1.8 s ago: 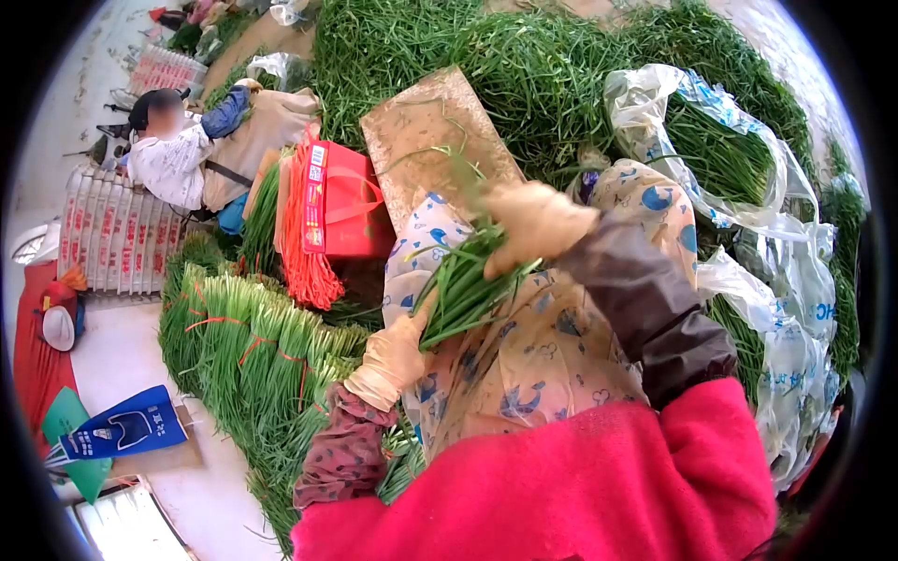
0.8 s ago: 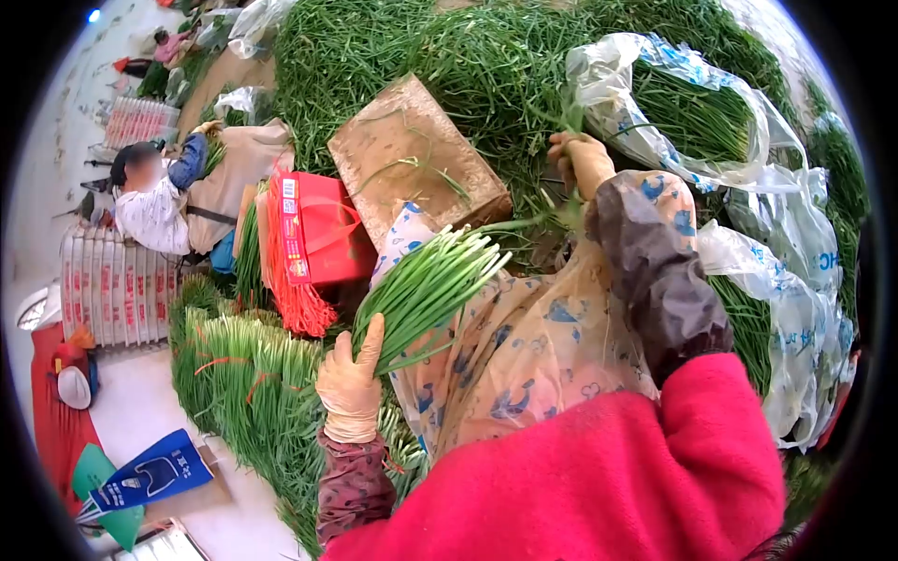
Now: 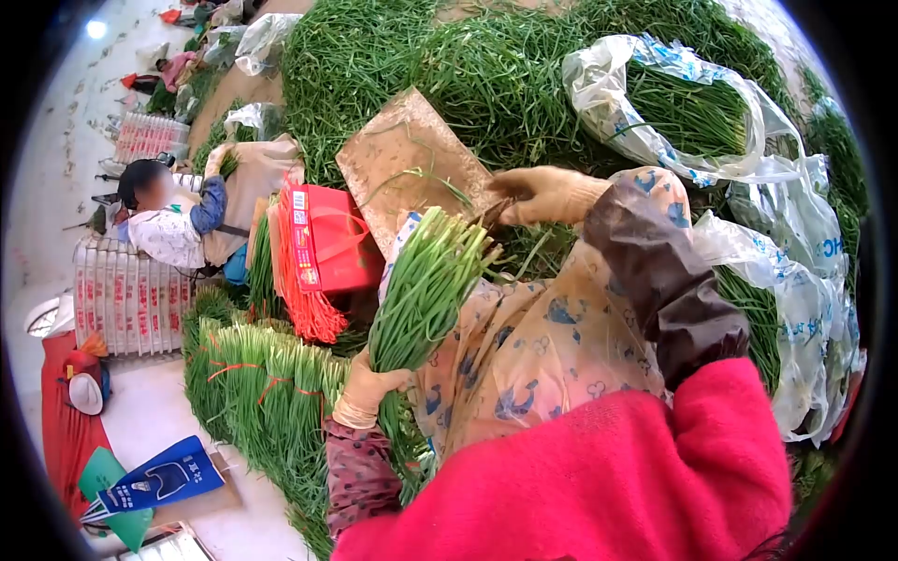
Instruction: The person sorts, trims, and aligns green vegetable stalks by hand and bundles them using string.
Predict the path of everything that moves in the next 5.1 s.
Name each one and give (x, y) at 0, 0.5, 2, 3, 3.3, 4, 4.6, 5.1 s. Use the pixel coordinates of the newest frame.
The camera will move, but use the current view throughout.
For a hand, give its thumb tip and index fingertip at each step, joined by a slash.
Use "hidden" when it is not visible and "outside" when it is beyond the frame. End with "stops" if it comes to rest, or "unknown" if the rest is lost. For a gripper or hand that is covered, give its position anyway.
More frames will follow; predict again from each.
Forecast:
bunch of green chives: (421, 297) (433, 286) (449, 301) (446, 319) (437, 304) (480, 296) (512, 316) (504, 314)
left hand: (408, 373)/(404, 343) (433, 357)/(428, 332) (454, 372)/(462, 346) (459, 364)/(462, 338) (451, 358)/(448, 334) (471, 385)/(469, 336) (497, 383)/(508, 318) (515, 363)/(493, 321)
right hand: (503, 219)/(489, 182) (471, 250)/(480, 226) (501, 207)/(495, 207) (469, 296)/(454, 292) (463, 353)/(443, 350) (495, 210)/(460, 213) (494, 202)/(456, 247) (519, 272)/(517, 253)

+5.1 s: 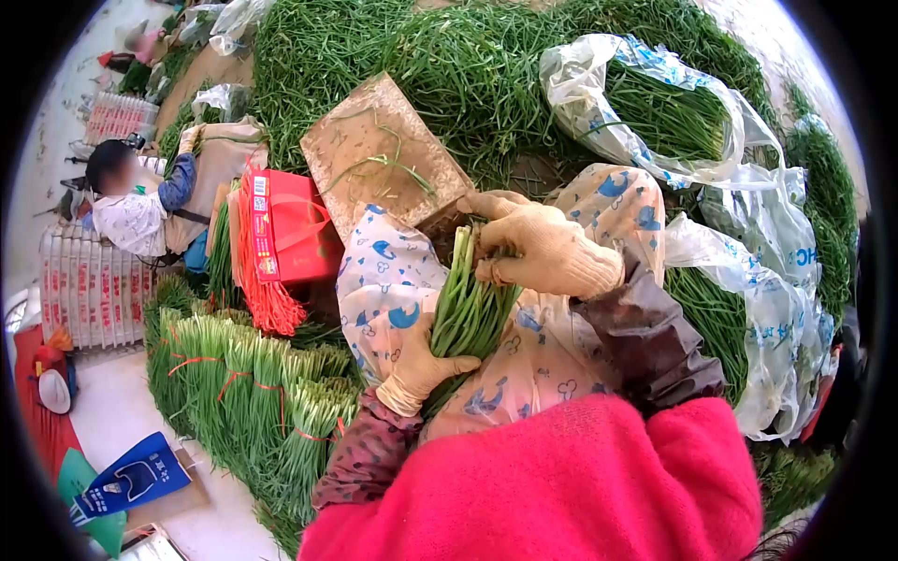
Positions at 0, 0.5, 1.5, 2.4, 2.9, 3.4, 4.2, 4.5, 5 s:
bunch of green chives: (469, 311) (460, 310) (457, 244) (441, 291) (405, 247) (303, 204) (329, 192) (351, 189) (360, 202)
left hand: (479, 361)/(456, 317) (430, 329)/(436, 309) (406, 314)/(405, 271) (381, 267)/(457, 197) (370, 195)/(351, 155) (265, 153)/(237, 134) (218, 189)/(208, 176) (218, 200)/(210, 186) (217, 231)/(225, 206)
right hand: (486, 269)/(484, 248) (643, 122)/(635, 118) (464, 128)/(466, 109) (370, 239)/(348, 166) (366, 199)/(358, 107) (421, 150)/(406, 101) (498, 282)/(513, 249) (419, 233)/(422, 239) (520, 313)/(496, 292)

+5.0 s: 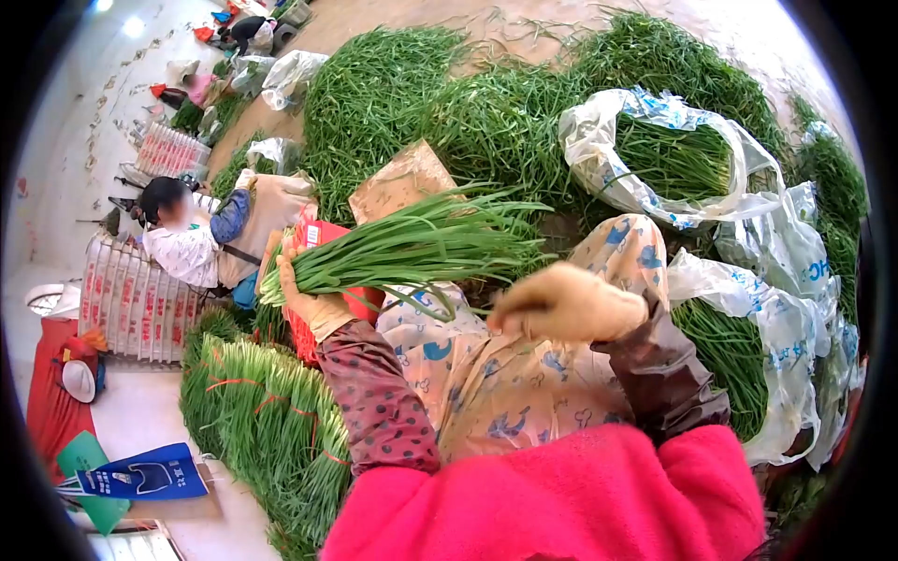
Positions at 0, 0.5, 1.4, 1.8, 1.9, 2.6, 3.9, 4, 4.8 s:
bunch of green chives: (400, 250) (398, 256) (400, 279) (395, 280) (384, 283) (386, 308) (400, 298) (405, 291) (488, 198)
left hand: (280, 261)/(288, 243) (291, 270)/(284, 247) (299, 290)/(293, 272) (294, 304)/(286, 287) (288, 309)/(281, 289) (284, 331)/(266, 305) (379, 271)/(362, 241) (396, 260)/(370, 230) (393, 345)/(376, 333)
right hand: (517, 329)/(501, 315) (473, 228)/(483, 238) (502, 188)/(496, 205) (467, 292)/(455, 251) (460, 349)/(433, 323) (497, 260)/(504, 254) (490, 199)/(488, 149) (424, 276)/(422, 205) (501, 234)/(503, 177)

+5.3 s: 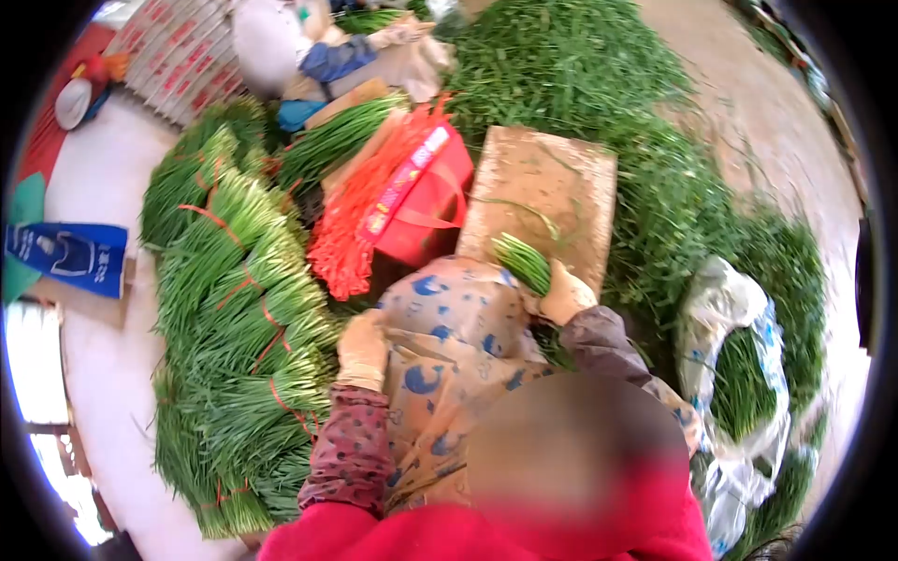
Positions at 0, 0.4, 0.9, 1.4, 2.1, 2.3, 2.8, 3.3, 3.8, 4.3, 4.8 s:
bunch of green chives: (530, 266) (672, 236) (638, 250) (555, 293) (668, 226) (635, 220) (590, 234) (603, 230) (603, 230) (603, 230) (624, 261)
red tying string: hidden hidden hidden (281, 279) (577, 221) (564, 215) (614, 212) stops
worn brown box used as a work board: (540, 210) (540, 210) (540, 210) (540, 210) (540, 210) (540, 210) (540, 210) (539, 220) (568, 222) (583, 236) (606, 227)
left hand: (377, 330)/(382, 319) (413, 342)/(416, 323) (348, 270)/(347, 269) (273, 290)/(271, 272) (553, 172)/(561, 172) (549, 173)/(557, 161) (494, 222)/(489, 196) (461, 255)/(450, 255) (484, 262)/(487, 259) (511, 287)/(505, 283) (587, 256)/(601, 238)
right hand: (548, 295)/(554, 266) (663, 262)/(674, 247) (633, 294)/(663, 253) (573, 317)/(579, 288) (650, 269)/(677, 238) (628, 267)/(640, 229) (549, 242)/(556, 202) (593, 234)/(606, 243) (619, 233)/(625, 245) (650, 245)/(665, 244) (633, 281)/(635, 271)

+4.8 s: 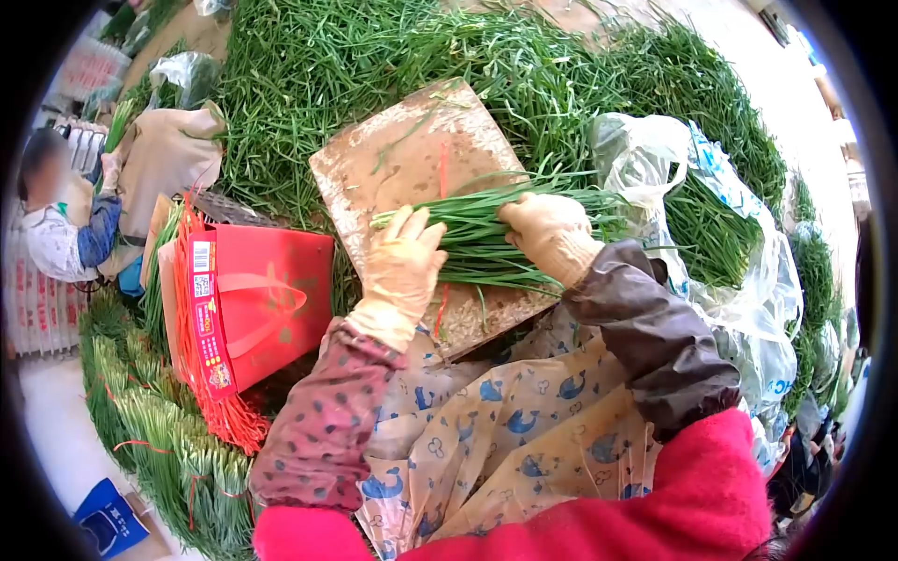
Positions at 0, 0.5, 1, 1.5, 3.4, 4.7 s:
bunch of green chives: (484, 236) (530, 220) (492, 235) (542, 217) (490, 229) (490, 229)
bunch of green chives: hidden hidden hidden hidden (725, 235) (699, 249)
left hand: (437, 255)/(440, 224) (441, 210)/(445, 196) (225, 261)/(234, 244) (421, 294)/(438, 206) (452, 263)/(438, 186) (701, 279)/(699, 280)
right hand: (516, 238)/(513, 222) (470, 258)/(466, 176) (458, 264)/(451, 198) (461, 255)/(455, 202) (752, 274)/(755, 245) (716, 270)/(726, 243)

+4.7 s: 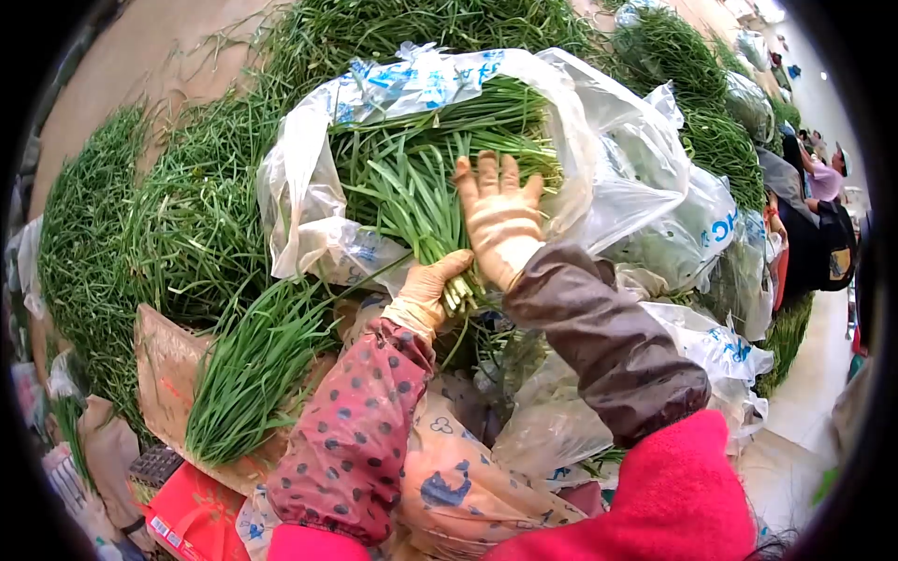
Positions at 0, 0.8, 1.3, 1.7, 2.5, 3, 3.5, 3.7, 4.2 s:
bunch of green chives: (428, 217) (415, 247) (68, 269) (79, 360) hidden (65, 418) (60, 392) (53, 386) outside
left hand: (460, 252)/(464, 248) (435, 315)/(450, 307) (115, 328)/(136, 314) (109, 394)/(118, 383) (91, 443)/(62, 404) (92, 423)/(70, 394) (114, 444)/(82, 413) (173, 544)/(161, 478) outside
right hand: (476, 217)/(466, 165) (487, 186)/(481, 154) (487, 222)/(483, 145) (210, 411)/(176, 316) (74, 451)/(49, 412) (94, 467)/(56, 415) (55, 405)/(45, 378) unknown

